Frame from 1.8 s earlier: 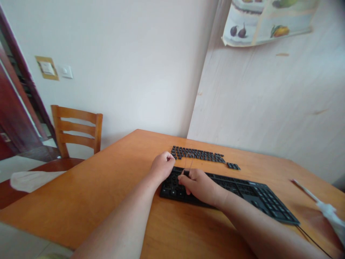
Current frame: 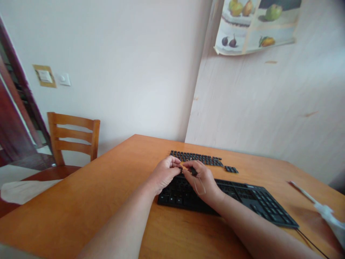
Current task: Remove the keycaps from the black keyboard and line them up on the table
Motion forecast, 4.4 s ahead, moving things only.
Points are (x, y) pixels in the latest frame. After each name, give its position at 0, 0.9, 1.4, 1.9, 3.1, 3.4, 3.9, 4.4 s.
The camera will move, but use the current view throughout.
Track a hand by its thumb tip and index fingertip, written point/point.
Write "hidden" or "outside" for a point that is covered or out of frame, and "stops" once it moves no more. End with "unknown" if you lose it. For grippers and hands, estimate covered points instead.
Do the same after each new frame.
wire keycap puller with black handle: (192, 171) (194, 162) (188, 162) (178, 158) (160, 166) (160, 167) (160, 176) (150, 169)
small black keycap: (180, 169) (187, 162) (183, 164) (183, 164) (183, 164) (183, 163) (176, 164) (154, 160)
left hand: (181, 171)/(182, 164) (170, 159)/(169, 159) (170, 159)/(170, 160) (172, 152)/(176, 157) (157, 154)/(157, 153) (158, 154)/(157, 154) (170, 155)/(167, 160) (153, 151)/(149, 155)
right hand: (185, 170)/(183, 166) (190, 163)/(188, 161) (186, 162)/(185, 163) (172, 157)/(172, 157) (188, 166)/(185, 164) (185, 166)/(183, 164) (180, 160)/(181, 163) (172, 163)/(170, 164)

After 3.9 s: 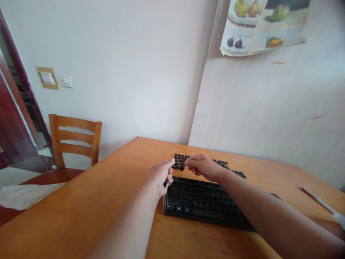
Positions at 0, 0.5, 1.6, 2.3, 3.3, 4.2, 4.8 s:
wire keycap puller with black handle: (166, 182) (155, 174) (153, 176) (158, 180) stops
small black keycap: (182, 168) (159, 165) (161, 159) (168, 160) (189, 165) (187, 168) (186, 168)
left hand: (175, 159)/(173, 164) (158, 155)/(154, 159) (155, 159)/(154, 159) (168, 162)/(165, 161) stops
right hand: (185, 164)/(187, 167) (177, 168)/(175, 169) (162, 161)/(162, 160) (171, 163)/(168, 161) (190, 167)/(189, 166) (189, 169)/(187, 169) (189, 168)/(187, 169)

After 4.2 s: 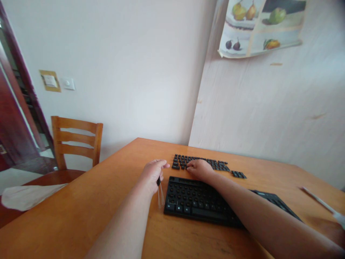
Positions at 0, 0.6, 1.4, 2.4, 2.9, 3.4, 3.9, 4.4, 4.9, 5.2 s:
wire keycap puller with black handle: (158, 181) (159, 181) (157, 180) (147, 181) (182, 212) (204, 228) (222, 169) (228, 160) (214, 181) (207, 186)
left hand: (167, 162)/(165, 163) (167, 162)/(165, 164) (165, 162)/(164, 162) (150, 165)/(147, 167) (168, 180)/(168, 181) unknown
right hand: (189, 169)/(187, 169) (189, 169)/(187, 169) (195, 167)/(191, 167) (189, 232)/(187, 227) (197, 237)/(187, 199) (209, 234)/(193, 226) (219, 170)/(211, 165) (227, 157)/(221, 160) (208, 185)/(205, 185) (201, 192)/(199, 192)

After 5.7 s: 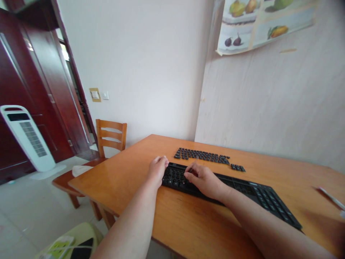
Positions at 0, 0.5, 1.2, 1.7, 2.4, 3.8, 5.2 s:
wire keycap puller with black handle: (191, 170) (191, 172) (192, 170) (198, 165) (196, 165) (193, 170) (198, 156)
small black keycap: (183, 183) (183, 183) (183, 183) (187, 176) (184, 167) (185, 167) (193, 158)
left hand: (166, 157)/(167, 161) (170, 156)/(170, 161) (180, 165)/(180, 169) (181, 165)/(180, 170) (186, 166)/(185, 165) (185, 166)/(184, 164) (166, 158)/(166, 160)
right hand: (187, 175)/(187, 176) (185, 176)/(186, 176) (187, 173)/(187, 175) (192, 165)/(192, 169) (191, 167)/(190, 165) (188, 171)/(186, 166) (195, 160)/(194, 160)

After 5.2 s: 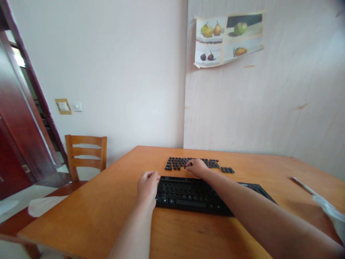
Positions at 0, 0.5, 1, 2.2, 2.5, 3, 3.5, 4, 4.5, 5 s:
wire keycap puller with black handle: (190, 165) (188, 164) (185, 166) (186, 165) (186, 166) (188, 163) (199, 157) (194, 172) (191, 179) (189, 183)
right hand: (188, 169)/(187, 169) (187, 169)/(185, 169) (184, 171)/(184, 168) (186, 170)/(184, 169) (186, 170)/(184, 169) (185, 165)/(185, 166) (196, 152)/(192, 158) (188, 174)/(188, 176) (185, 187)/(186, 185) (184, 192)/(185, 191)

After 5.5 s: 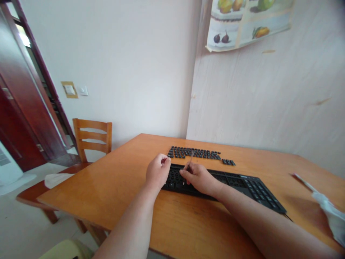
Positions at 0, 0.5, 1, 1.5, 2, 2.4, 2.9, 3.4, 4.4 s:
wire keycap puller with black handle: (189, 168) (195, 163) (193, 163) (188, 167) (193, 161) (188, 168) (194, 163) (197, 153) (192, 154)
small black keycap: (183, 184) (187, 178) (179, 168) (178, 166) (177, 164) (179, 167) (184, 163) (192, 157) (188, 158)
left hand: (169, 159)/(169, 162) (175, 165)/(174, 168) (181, 164)/(180, 165) (179, 165)/(176, 163) (178, 166)/(176, 161) (180, 166)/(178, 161) (166, 158)/(165, 157) (158, 156)/(157, 158) (159, 156)/(159, 158)
right hand: (182, 172)/(185, 176) (188, 163)/(191, 169) (185, 162)/(186, 164) (182, 167)/(181, 167) (190, 159)/(186, 162) (183, 170)/(179, 164) (186, 165)/(185, 162) (194, 159)/(194, 158) (190, 159)/(189, 159)

